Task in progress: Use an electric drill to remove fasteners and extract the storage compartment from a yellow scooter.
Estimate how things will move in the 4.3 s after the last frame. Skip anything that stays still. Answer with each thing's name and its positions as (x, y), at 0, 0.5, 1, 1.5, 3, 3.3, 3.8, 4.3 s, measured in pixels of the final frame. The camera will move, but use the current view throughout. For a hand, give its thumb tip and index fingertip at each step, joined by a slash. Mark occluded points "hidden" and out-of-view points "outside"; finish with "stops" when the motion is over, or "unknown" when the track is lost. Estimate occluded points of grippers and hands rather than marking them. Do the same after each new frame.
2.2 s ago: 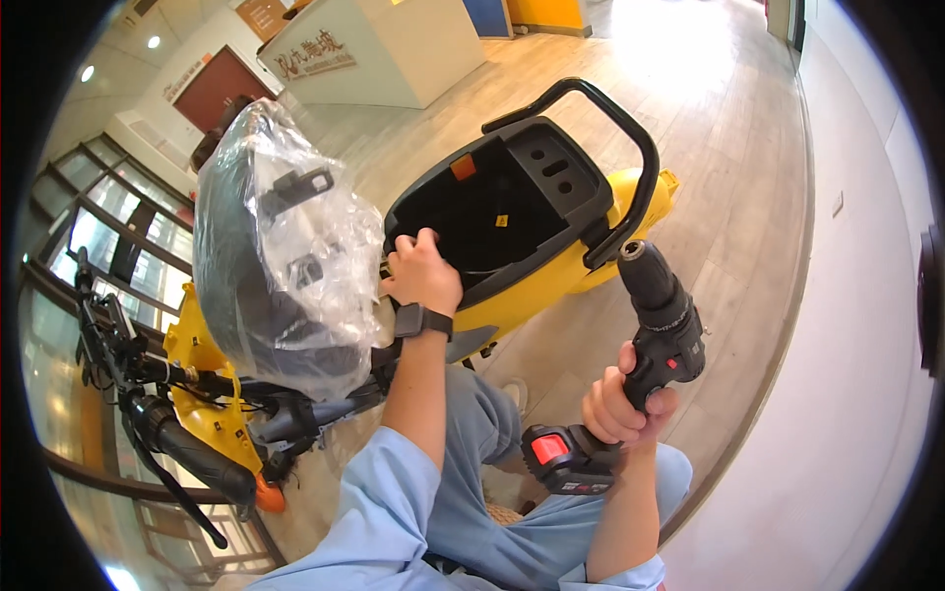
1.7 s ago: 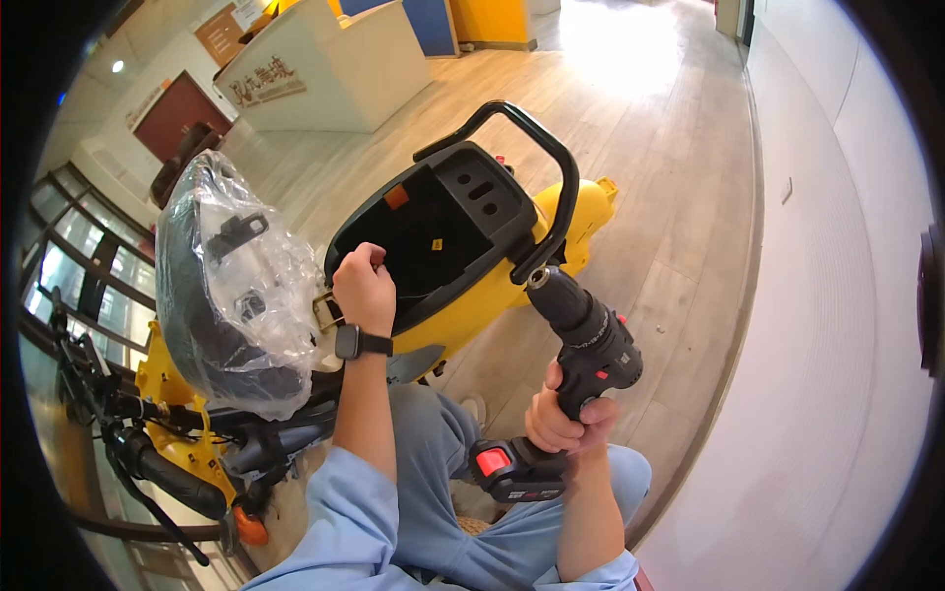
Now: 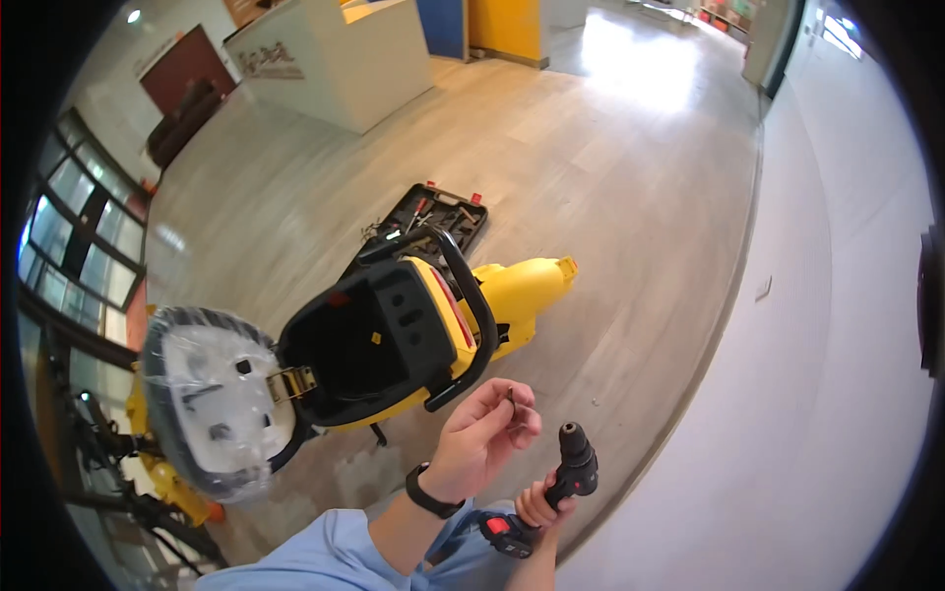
black cordless drill: (567, 482) (729, 465) (708, 166) outside (318, 83) (322, 119) (345, 172) (342, 162)
left hand: (508, 404)/(521, 396) (557, 401)/(552, 421) (551, 226)/(549, 244) outside (393, 87)/(396, 88) (379, 182)/(383, 185) (396, 266)/(396, 267) (387, 284)/(387, 290)
right hand: (567, 506)/(553, 489) (736, 492)/(704, 467) (731, 175)/(690, 172) outside (316, 82)/(316, 88) (321, 116)/(325, 124) (343, 165)/(355, 174) (342, 154)/(354, 164)

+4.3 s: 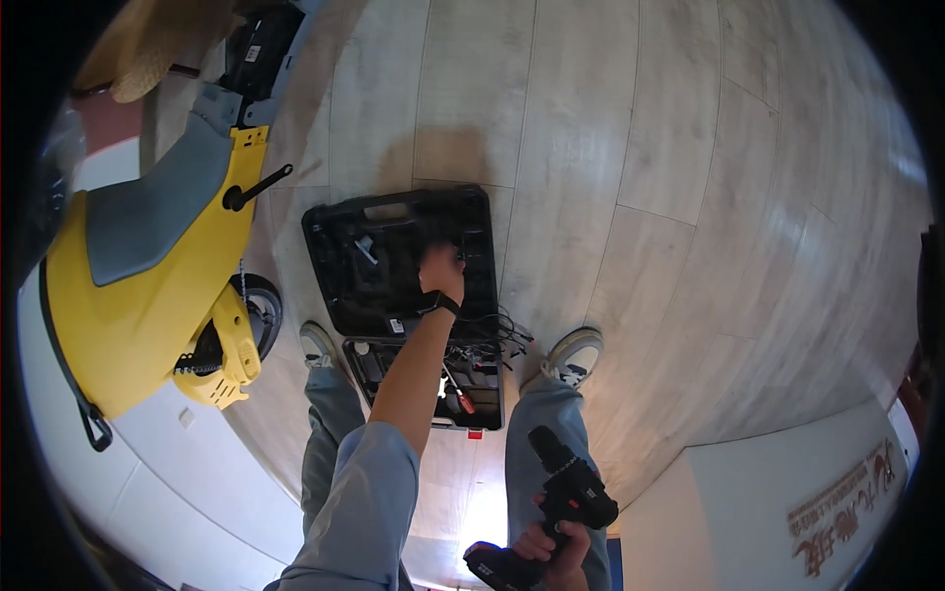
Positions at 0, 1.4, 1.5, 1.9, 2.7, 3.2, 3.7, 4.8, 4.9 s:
black cordless drill: (569, 502) (505, 488) (507, 486) (529, 491) (553, 543) hidden hidden hidden hidden
left hand: (462, 262)/(453, 255) (435, 531)/(398, 522) (440, 480)/(410, 466) (444, 286)/(441, 281) (352, 541)/(336, 521) unknown
right hand: (561, 525)/(532, 502) (496, 499)/(478, 480) (497, 500)/(480, 481) (518, 507)/(499, 488) (526, 568)/(501, 539) unknown

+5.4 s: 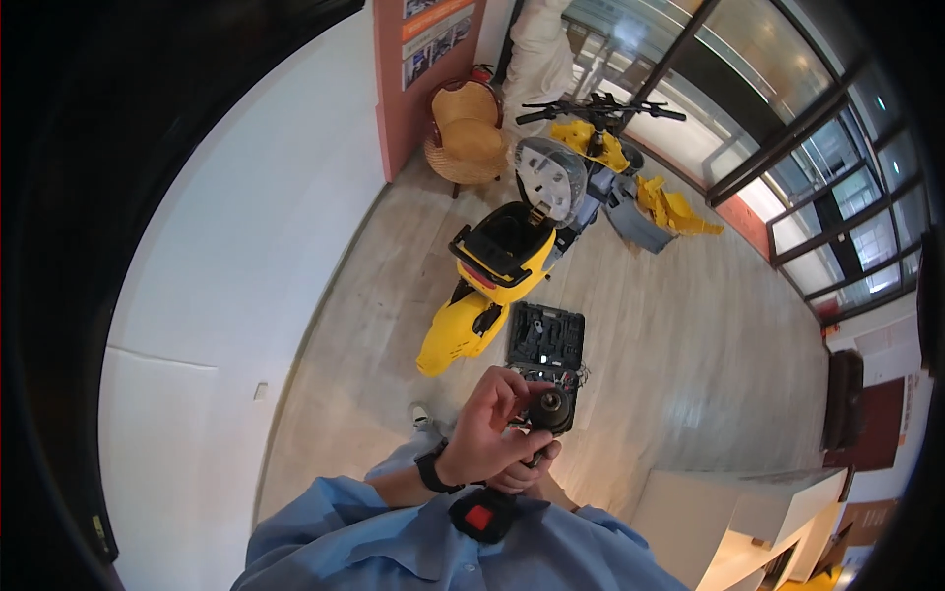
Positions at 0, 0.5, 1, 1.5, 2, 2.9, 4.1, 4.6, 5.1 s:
black cordless drill: (540, 424) (504, 349) (445, 284) (402, 248) (406, 254) (441, 263) (485, 214) (478, 221) (479, 234)
long silver screwdriver bit: (551, 400) (504, 337) (455, 288) (430, 250) (442, 259) (460, 265) (513, 230) (504, 240) (508, 244)
left hand: (542, 440)/(533, 388) (506, 347)/(496, 299) (446, 268)/(443, 227) (396, 247)/(408, 195) (408, 245)/(407, 197) (440, 248)/(436, 205) (500, 181)/(504, 218) (502, 196)/(492, 236) (511, 220)/(494, 252)
right hand: (557, 447)/(528, 446) (523, 375)/(505, 383) (465, 327)/(433, 332) (415, 291)/(386, 296) (428, 293)/(394, 299) (447, 309)/(420, 313) (475, 246)/(460, 231) (463, 246)/(455, 226) (463, 255)/(458, 238)

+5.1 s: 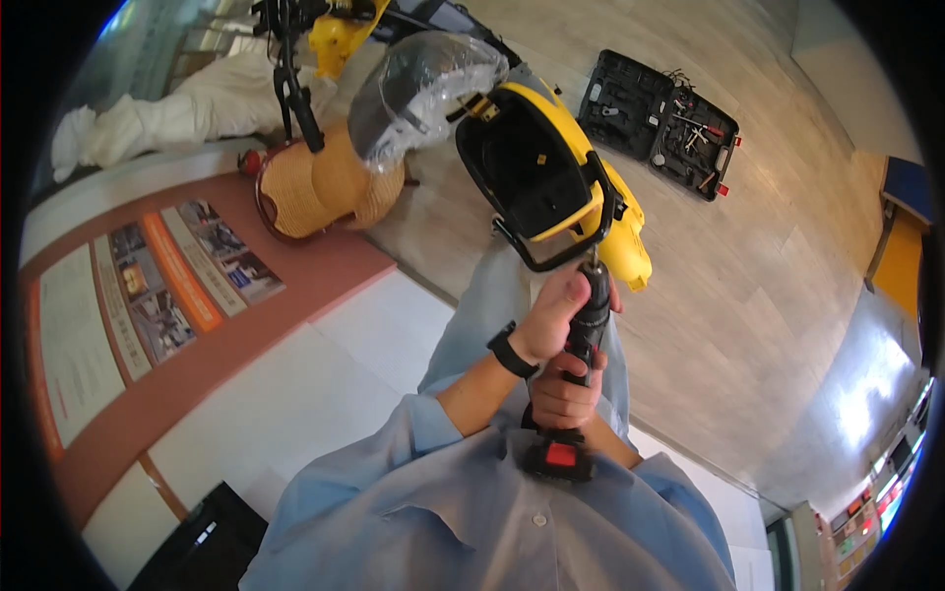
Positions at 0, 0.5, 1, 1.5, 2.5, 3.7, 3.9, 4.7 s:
black cordless drill: (585, 328) (513, 280) (485, 280) (464, 216) (448, 160) (455, 144) stops
long silver screwdriver bit: (595, 256) (522, 226) (474, 219) hidden hidden hidden hidden hidden
left hand: (579, 282)/(610, 295) (512, 231)/(535, 256) (481, 227)/(490, 234) (398, 226)/(400, 227) (416, 147)/(452, 155) (456, 158)/(472, 151) stops
right hand: (609, 354)/(590, 373) (521, 312)/(492, 304) (476, 303)/(457, 272) (441, 229)/(450, 223) (439, 180)/(470, 168) (450, 173)/(471, 166) stops

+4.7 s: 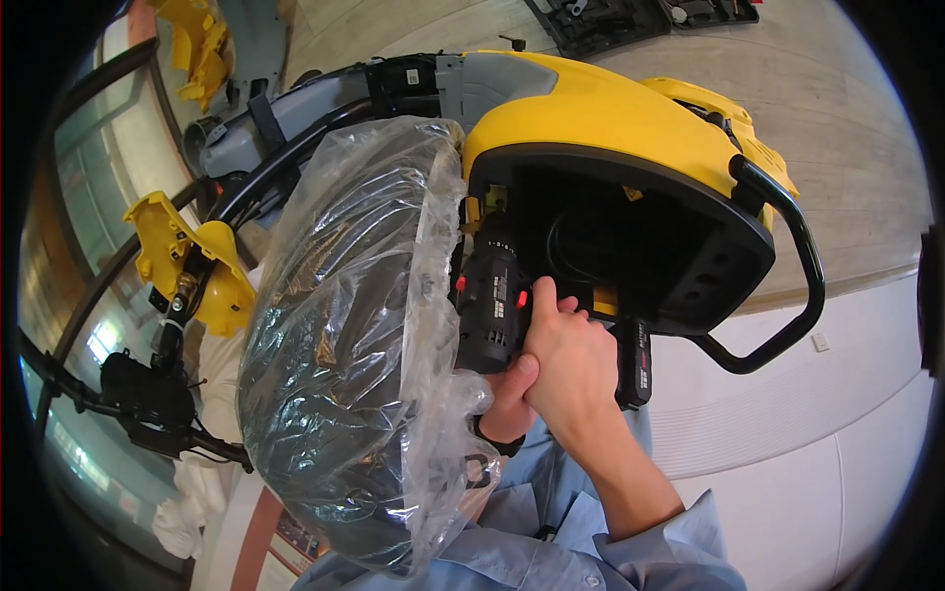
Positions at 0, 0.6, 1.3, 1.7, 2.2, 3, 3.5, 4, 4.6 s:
black cordless drill: (493, 306) (491, 309) (491, 308) (475, 305) (469, 300) (484, 298) (478, 306) (492, 326) (519, 298)
left hand: (534, 365)/(528, 287) (526, 365)/(523, 289) (486, 377)/(476, 300) (562, 337)/(616, 327) (595, 346)/(642, 342) (565, 339)/(613, 328) (576, 331)/(626, 324) (479, 336)/(496, 308) (495, 260)/(475, 235)
right hand: (538, 349)/(548, 312) (533, 358)/(541, 285) (531, 355)/(543, 304) (502, 353)/(530, 305) (504, 347)/(532, 294) (506, 339)/(533, 310) (515, 343)/(533, 305) (525, 369)/(543, 320) (531, 331)/(552, 303)

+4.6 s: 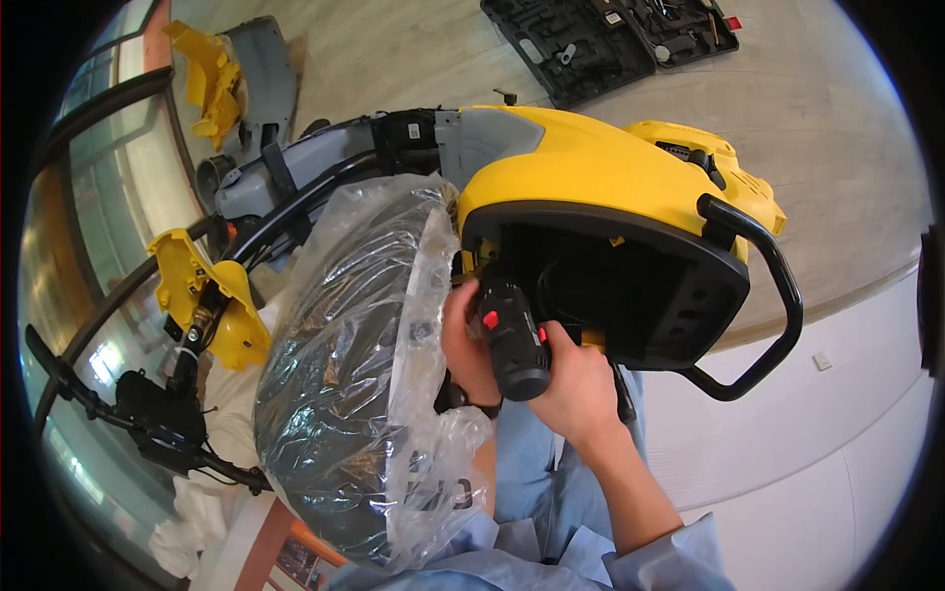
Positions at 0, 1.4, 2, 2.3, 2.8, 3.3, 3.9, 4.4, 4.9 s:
black cordless drill: (514, 340) (733, 524) (755, 565) outside outside hidden hidden hidden hidden
left hand: (492, 305)/(472, 282) outside outside unknown
right hand: (525, 370)/(544, 344) (724, 552)/(700, 569) (743, 585)/outside outside unknown

